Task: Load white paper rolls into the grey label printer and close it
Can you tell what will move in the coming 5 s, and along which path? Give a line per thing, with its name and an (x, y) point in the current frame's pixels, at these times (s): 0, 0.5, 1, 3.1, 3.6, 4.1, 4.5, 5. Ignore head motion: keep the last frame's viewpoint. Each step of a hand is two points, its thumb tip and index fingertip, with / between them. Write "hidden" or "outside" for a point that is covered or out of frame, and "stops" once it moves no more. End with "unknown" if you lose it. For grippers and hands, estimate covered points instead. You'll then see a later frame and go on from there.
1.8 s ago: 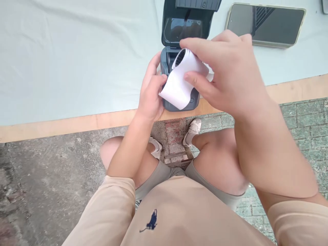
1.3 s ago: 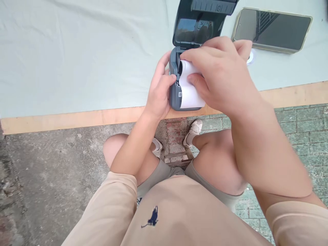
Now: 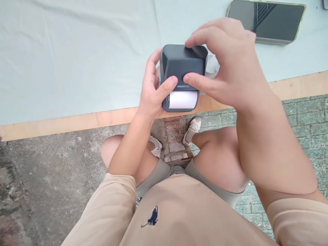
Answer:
grey label printer: (183, 77) (181, 76) (182, 75) (179, 67) stops
white paper roll with wide black core: (183, 100) (182, 97) (181, 97) (276, 53) (276, 52) (276, 49) stops
white paper roll with narrow core: (212, 66) (212, 66) (212, 66) (212, 66) (227, 57) (186, 67) (184, 64) (178, 60)
left hand: (176, 90)/(170, 54) (175, 77)/(171, 52) (164, 72)/(167, 48) (167, 71)/(169, 49) (166, 72)/(167, 48) (172, 77)/(168, 48) (171, 77)/(169, 49) (169, 72)/(165, 49)
right hand: (184, 79)/(187, 51) (184, 79)/(183, 53) (191, 87)/(186, 56) (273, 68)/(289, 25) (228, 66)/(224, 49) (195, 80)/(189, 60) (194, 73)/(181, 54) (188, 69)/(177, 54)

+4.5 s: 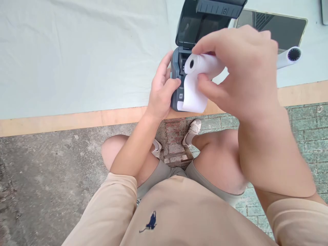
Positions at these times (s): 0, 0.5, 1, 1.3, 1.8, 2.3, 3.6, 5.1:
grey label printer: (186, 70) (187, 70) (189, 71) (194, 71) (192, 77) (192, 75) (190, 67) (191, 66)
white paper roll with narrow core: (204, 67) (199, 62) (191, 73) (195, 75) (191, 99) (189, 100) (190, 75) (229, 74)
left hand: (182, 78)/(180, 52) (180, 74)/(176, 51) (180, 77)/(177, 51) (179, 80)/(178, 52) (185, 78)/(178, 54) (172, 76)/(178, 53) (174, 66)/(179, 52) (182, 66)/(181, 50)
right hand: (206, 76)/(194, 58) (201, 72)/(191, 57) (197, 81)/(194, 77) (229, 43)/outside (194, 82)/(200, 47) (204, 79)/(200, 43) (212, 48)/(196, 54) (286, 76)/(284, 49)

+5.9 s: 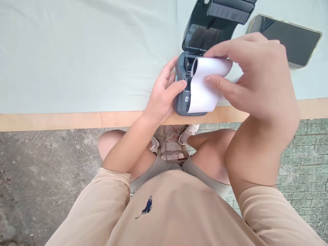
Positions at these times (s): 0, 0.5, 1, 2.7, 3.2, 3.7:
grey label printer: (195, 75) (193, 78) (197, 82) (200, 84) stops
white paper roll with wide black core: (210, 72) (198, 80) (199, 85) (205, 88) (244, 83) (294, 76)
left hand: (187, 81)/(187, 58) (185, 78)/(188, 58) (181, 76)/(190, 58) (191, 92)/(191, 56) (190, 87)/(193, 59) (191, 85)/(194, 57)
right hand: (207, 81)/(203, 64) (197, 96)/(201, 91) (292, 5)/outside (212, 88)/(203, 84) unknown

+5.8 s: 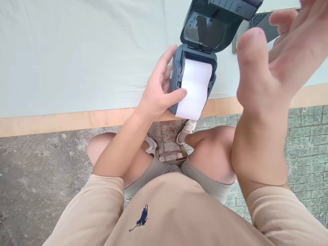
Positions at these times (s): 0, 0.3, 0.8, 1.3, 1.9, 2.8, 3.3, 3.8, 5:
white paper roll with wide black core: (289, 55) (289, 55) (289, 55) (289, 55) (289, 55) (289, 55) (289, 55) (325, 60) (190, 97)
white paper roll with narrow core: (196, 77) (192, 104) (191, 103) (190, 101) (195, 73) (252, 72) (241, 77) stops
left hand: (189, 85)/(183, 47) (183, 73)/(179, 49) (174, 75)/(179, 47) (172, 70)/(173, 45) (181, 78)/(179, 46) (182, 73)/(180, 47) (183, 76)/(183, 47) (180, 76)/(181, 45) (175, 67)/(180, 49)

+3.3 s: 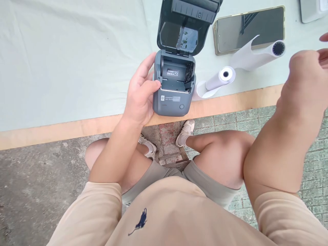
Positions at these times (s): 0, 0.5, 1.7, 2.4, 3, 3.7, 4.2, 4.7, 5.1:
white paper roll with wide black core: (264, 55) (289, 59) (175, 101) (172, 102) (174, 75) (172, 81) hidden hidden hidden
white paper roll with narrow core: (219, 79) (219, 79) (219, 79) (219, 79) (219, 79) (219, 79) (219, 79) (214, 82) (198, 78)
left hand: (163, 82)/(162, 54) (162, 82)/(161, 53) (152, 75)/(159, 57) (153, 74)/(158, 54) (149, 70)/(155, 51) (161, 82)/(156, 53) (161, 83)/(158, 54) (161, 78)/(157, 53) (162, 79)/(158, 53)

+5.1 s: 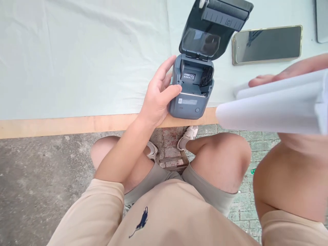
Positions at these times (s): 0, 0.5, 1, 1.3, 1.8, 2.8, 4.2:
white paper roll with narrow core: (222, 85) (198, 78) (195, 73) (191, 77) (197, 79) (196, 78) (191, 108)
left hand: (183, 82)/(181, 58) (183, 83)/(180, 57) (175, 76)/(180, 58) (176, 76)/(181, 58) (184, 85)/(181, 56) (191, 89)/(181, 58) (175, 79)/(175, 57)

